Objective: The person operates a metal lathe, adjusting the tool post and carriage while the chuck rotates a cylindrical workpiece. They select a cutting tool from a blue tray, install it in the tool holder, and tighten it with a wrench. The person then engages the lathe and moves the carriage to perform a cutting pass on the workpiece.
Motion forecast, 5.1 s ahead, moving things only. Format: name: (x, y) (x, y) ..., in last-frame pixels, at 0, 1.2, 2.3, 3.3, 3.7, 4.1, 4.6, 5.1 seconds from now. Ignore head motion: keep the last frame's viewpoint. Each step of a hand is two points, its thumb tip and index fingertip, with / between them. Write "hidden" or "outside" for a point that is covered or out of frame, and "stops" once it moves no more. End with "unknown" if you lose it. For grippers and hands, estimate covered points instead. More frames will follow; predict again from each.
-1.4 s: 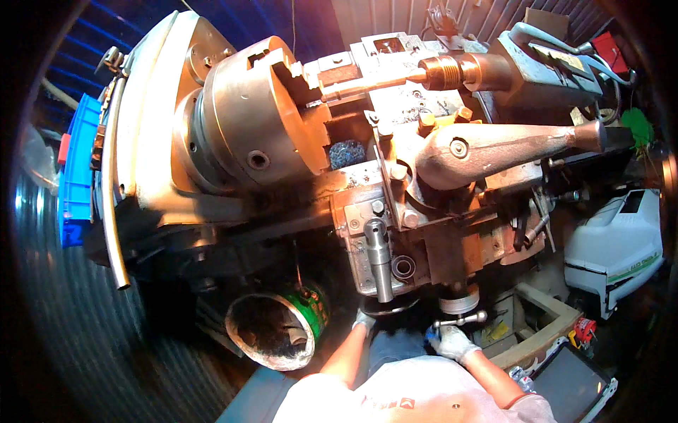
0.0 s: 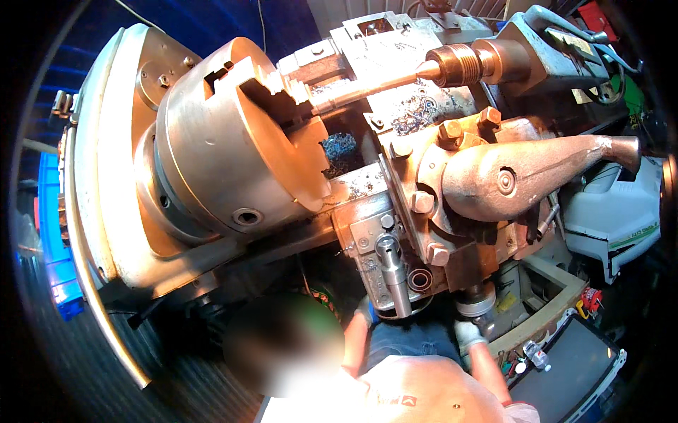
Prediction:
left hand: (381, 293)/(389, 290) (390, 322)/(389, 320) (383, 306)/(389, 301) (385, 311)/(389, 309) (385, 309)/(389, 309) (386, 319)/(391, 314) (396, 315)/(386, 307) (402, 310)/(395, 300)
right hand: (458, 327)/(459, 321) (463, 343)/(468, 342) (489, 311)/(489, 307) (452, 327)/(453, 324) (452, 327)/(454, 325) (452, 326)/(455, 319) (450, 321)/(451, 322) (449, 320)/(450, 325)

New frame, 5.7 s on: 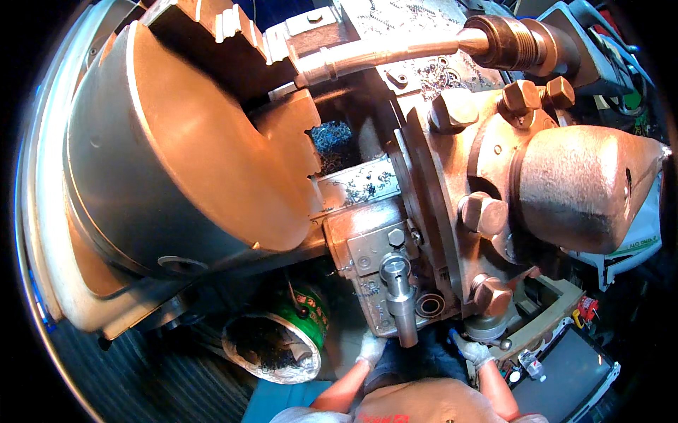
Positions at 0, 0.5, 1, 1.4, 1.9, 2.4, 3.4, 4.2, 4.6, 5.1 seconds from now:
silver cross-slide crank with dial: (487, 330) (487, 326) (488, 328) (486, 327) (481, 324) (484, 321) (482, 312) (482, 322) (489, 322) (480, 318)
left hand: (390, 333)/(387, 324) (424, 342)/(420, 337) (390, 336)/(380, 327) (384, 328)/(385, 321) (388, 333)/(385, 325) (393, 330)/(387, 323) (395, 326)/(375, 309) (489, 329)/(444, 301) (493, 325)/(451, 300) (475, 321)/(442, 302)
right hand: (450, 335)/(451, 336) (450, 334)/(451, 333) (449, 335)/(451, 328) (447, 337)/(450, 321) (445, 333)/(447, 328) (446, 330)/(447, 332) (467, 319)/(453, 313) (450, 327)/(453, 325) (455, 329)/(453, 324) (452, 334)/(456, 323)

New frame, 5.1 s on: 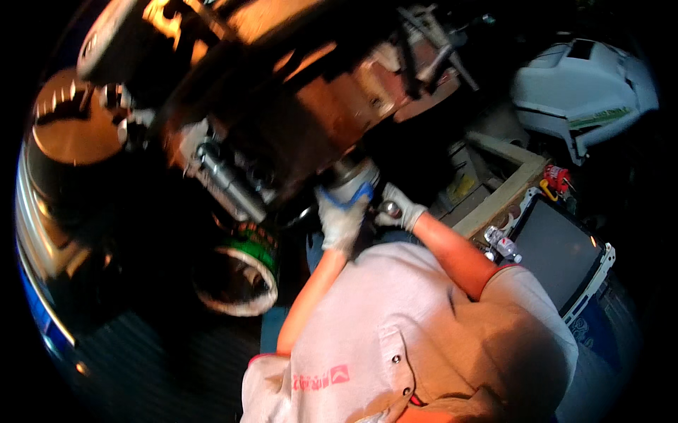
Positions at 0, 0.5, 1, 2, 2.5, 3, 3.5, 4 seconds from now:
thin metal control lever: hidden hidden hidden (485, 59) (481, 79) hidden hidden hidden
left hand: (365, 191)/(324, 178) (316, 220)/(294, 204) (303, 304)/(306, 310) (320, 279)/(325, 279) (322, 281)/(327, 281) (317, 275)/(323, 275) (313, 268)/(317, 269) (310, 270)/(318, 270)
right hand: (368, 215)/(370, 202) (464, 105)/(461, 103) (439, 93)/(444, 102) (489, 70)/(498, 75) (477, 76)/(481, 77) (494, 17)/(487, 11) (487, 23)/(479, 20) (454, 26)/(454, 24)

